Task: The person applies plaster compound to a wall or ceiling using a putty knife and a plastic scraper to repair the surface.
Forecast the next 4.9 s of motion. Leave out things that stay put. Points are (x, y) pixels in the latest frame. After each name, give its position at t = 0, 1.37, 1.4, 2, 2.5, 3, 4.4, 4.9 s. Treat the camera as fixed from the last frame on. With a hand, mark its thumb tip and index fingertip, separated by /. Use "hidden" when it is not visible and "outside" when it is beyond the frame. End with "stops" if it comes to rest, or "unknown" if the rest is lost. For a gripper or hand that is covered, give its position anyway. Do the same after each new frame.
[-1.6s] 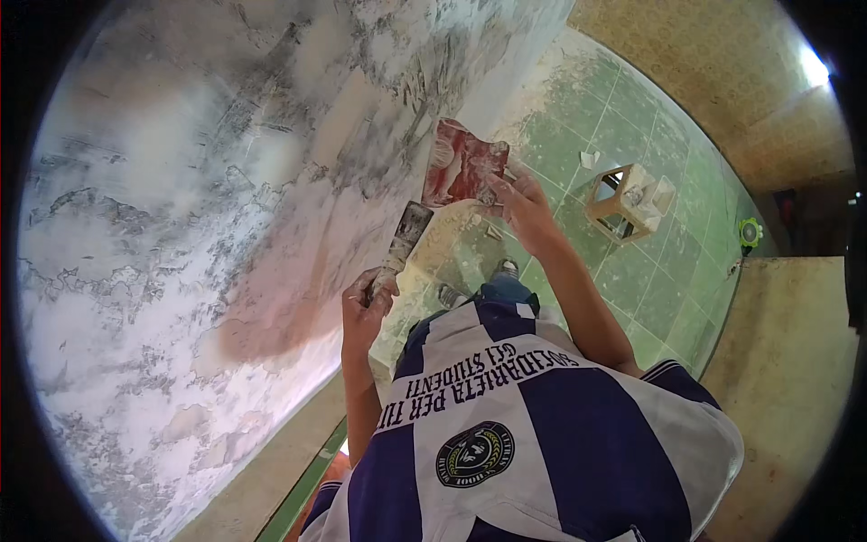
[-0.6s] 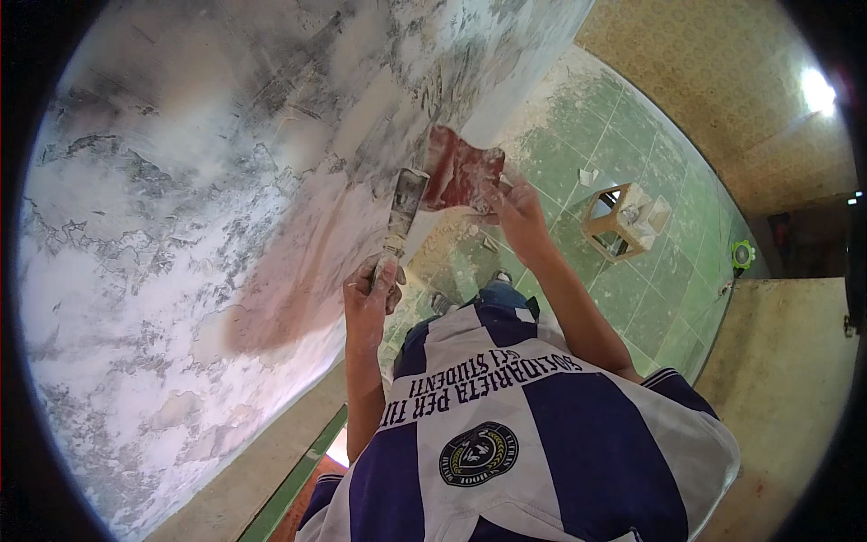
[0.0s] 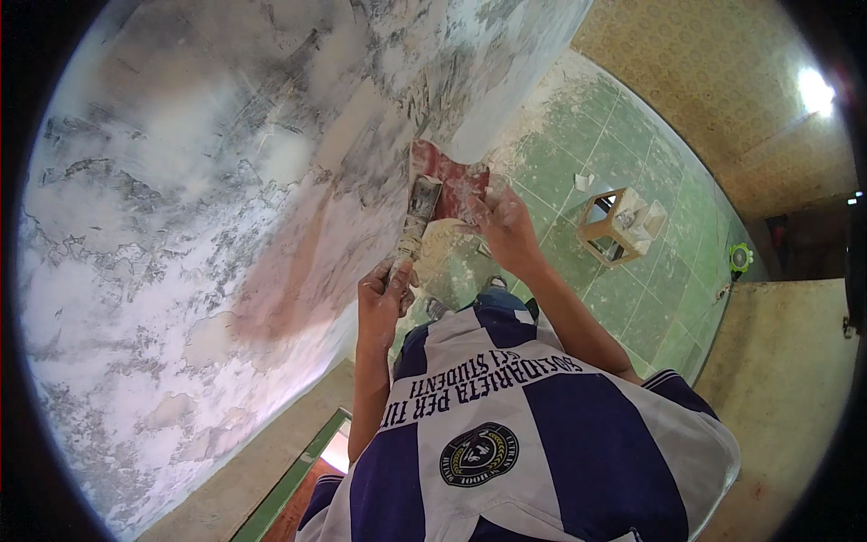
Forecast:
metal putty knife: (412, 233) (432, 178) (438, 182) (459, 179) (432, 233) (396, 277) (356, 310) (353, 314)
red plastic scraper: (451, 186) (497, 151) (502, 144) (503, 166) (502, 185) (492, 201) (385, 157) (445, 220)
left hand: (408, 264)/(413, 272) (434, 216)/(440, 224) (437, 218)/(443, 225) (460, 212)/(465, 224) (442, 232)/(429, 221) (393, 304)/(383, 289) (353, 324)/(345, 316) (357, 322)/(349, 312)
right hand: (473, 201)/(469, 179) (523, 162)/(511, 143) (526, 156)/(515, 136) (531, 168)/(522, 150) (534, 184)/(519, 173) (522, 198)/(506, 193) (412, 155)/(405, 156) (454, 225)/(449, 222)

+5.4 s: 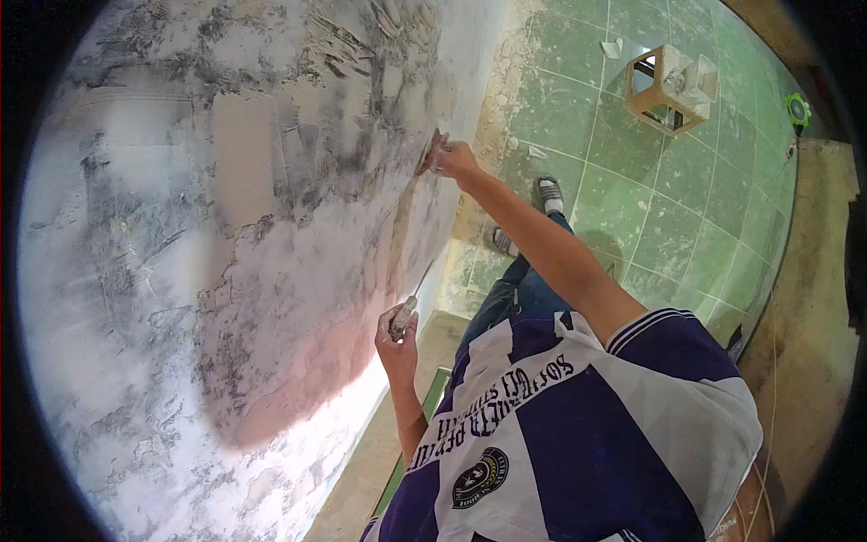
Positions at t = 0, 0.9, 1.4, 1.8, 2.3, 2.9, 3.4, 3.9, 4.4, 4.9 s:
metal putty knife: (410, 304) (408, 295) (406, 279) (411, 261) (431, 209) (437, 216) (415, 230) (408, 247) (418, 243) (417, 247)
red plastic scraper: (433, 153) (413, 128) (411, 143) (425, 60) (354, 26) (379, 48) outside (335, 36) outside (455, 56)
left hand: (415, 317)/(404, 308) (412, 309)/(401, 301) (413, 291)/(400, 285) (418, 275)/(404, 273) (442, 213)/(426, 212) (449, 232)/(433, 232) (425, 242)/(411, 241) (419, 254)/(406, 250) (425, 258)/(413, 252) (431, 262)/(418, 261)
right hand: (432, 153)/(429, 159) (415, 128)/(415, 132) (424, 158)/(422, 152) (423, 64)/(423, 71) (382, 43)/(376, 45) (379, 56)/(368, 58) outside (345, 29)/(341, 32) outside (450, 57)/(446, 54)

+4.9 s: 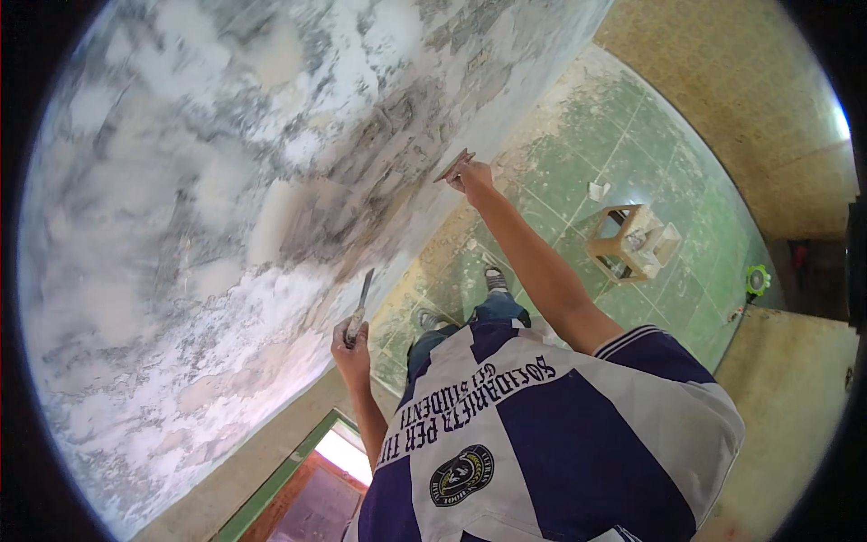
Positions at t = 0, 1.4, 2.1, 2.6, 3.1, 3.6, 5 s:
metal putty knife: (359, 310) (424, 320) (398, 329) (360, 309) (373, 302) (364, 273) (368, 274)
red plastic scraper: (457, 168) (388, 189) (375, 171) (420, 199) (402, 225) (405, 237) (413, 242)
left hand: (365, 327)/(356, 321) (431, 321)/(419, 316) (405, 343)/(394, 340) (366, 343)/(360, 328) (369, 334)/(369, 322) (366, 314)/(372, 306) (373, 315)/(377, 308)
right hand: (452, 167)/(451, 163) (418, 212)/(404, 206) (358, 180)/(354, 176) (456, 219)/(449, 199) (434, 243)/(430, 221) (431, 243)/(421, 220) (447, 245)/(434, 224)

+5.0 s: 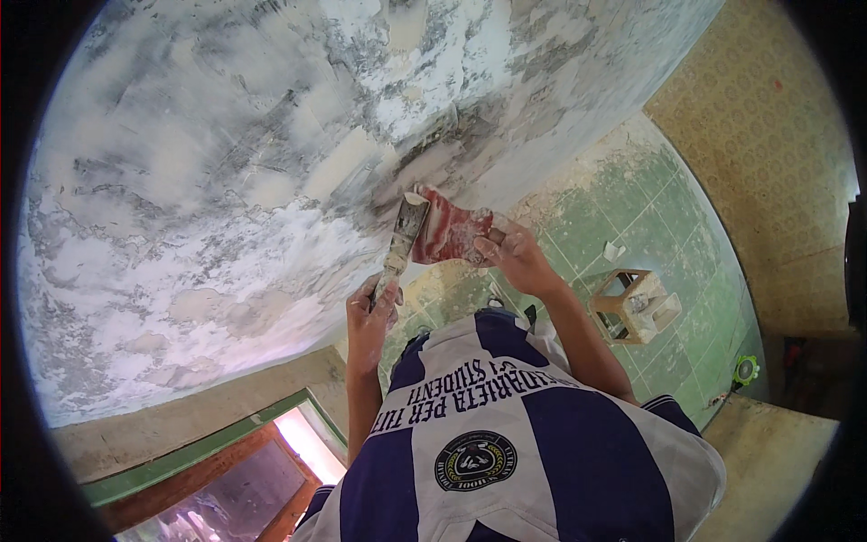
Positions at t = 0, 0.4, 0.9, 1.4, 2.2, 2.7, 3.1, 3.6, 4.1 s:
metal putty knife: (400, 245) (394, 248) (385, 242) (367, 260) (359, 284) (364, 285) stops
red plastic scraper: (448, 229) (463, 203) (445, 240) (440, 247) (477, 145) (507, 165) (482, 127) (468, 148) (482, 117)
left hand: (394, 283)/(398, 280) (389, 287)/(394, 279) (385, 285)/(382, 272) (350, 276)/(345, 264) (351, 303)/(342, 291) (358, 301)/(349, 289) (353, 305)/(345, 296) (357, 302)/(350, 290) (362, 304)/(354, 290)
right hand: (479, 239)/(471, 219) (493, 221)/(486, 202) (475, 246)/(468, 229) (477, 244)/(461, 235) (483, 143)/(479, 142) (511, 164)/(506, 165) (481, 124)/(478, 123) (473, 144)/(471, 148) (497, 131)/(492, 130)

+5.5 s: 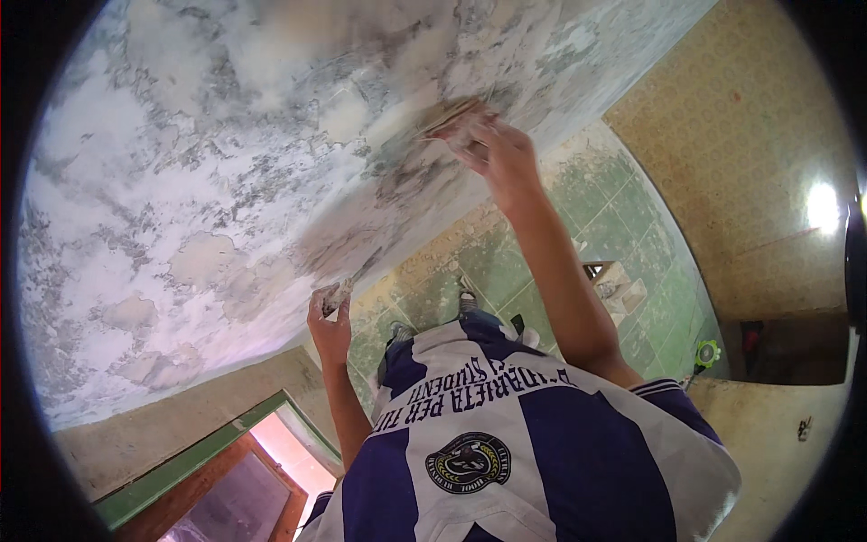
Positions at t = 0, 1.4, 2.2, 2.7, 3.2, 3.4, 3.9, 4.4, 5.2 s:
metal putty knife: (339, 294) (346, 254) (419, 216) (429, 222) (429, 236) (431, 228) (424, 219) (424, 224) (394, 236)
red plastic scraper: (458, 123) (405, 237) (503, 221) (536, 164) (523, 132) (515, 118) (521, 93) (509, 118) (483, 114)
left hand: (347, 296)/(336, 287) (335, 291)/(340, 299) (389, 230)/(400, 211) (418, 244)/(417, 224) (426, 252)/(420, 236) (424, 247)/(419, 229) (412, 234)/(408, 220) (405, 238)/(407, 219) (378, 251)/(380, 231)
right hand: (477, 129)/(473, 122) (442, 246)/(437, 223) (537, 224)/(519, 210) (556, 177)/(548, 174) (534, 137)/(528, 138) (527, 119)/(522, 122) (543, 96)/(536, 101) (521, 110)/(518, 120) (505, 104)/(496, 113)

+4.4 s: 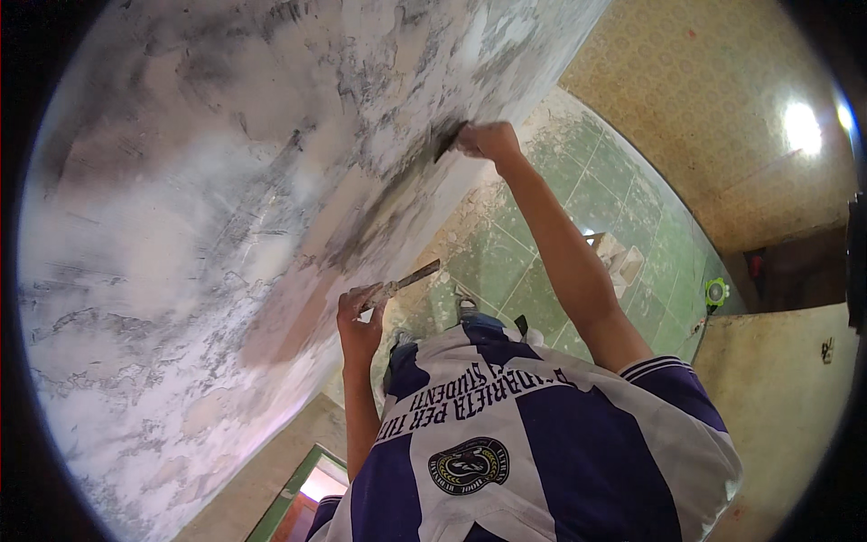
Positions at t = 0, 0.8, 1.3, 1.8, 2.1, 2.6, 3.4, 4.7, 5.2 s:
metal putty knife: (396, 286) (370, 306) (370, 305) (374, 322) (370, 318) (359, 329) (375, 311) (435, 270) (453, 257)
red plastic scraper: (452, 140) (421, 157) (476, 197) (407, 200) (392, 185) (415, 238) (467, 212) (485, 162) (500, 180)
left hand: (381, 305)/(377, 287) (360, 325)/(355, 305) (359, 323)/(351, 306) (368, 339)/(362, 324) (362, 335)/(354, 320) (350, 347)/(343, 329) (369, 329)/(361, 315) (439, 302)/(431, 294) (460, 285)/(453, 278)
right hand: (463, 128)/(463, 138) (442, 139)/(435, 149) (487, 193)/(485, 195) (409, 187)/(410, 198) (414, 180)/(409, 188) (423, 237)/(419, 240) (475, 208)/(472, 215) (520, 164)/(502, 156) (530, 183)/(515, 173)

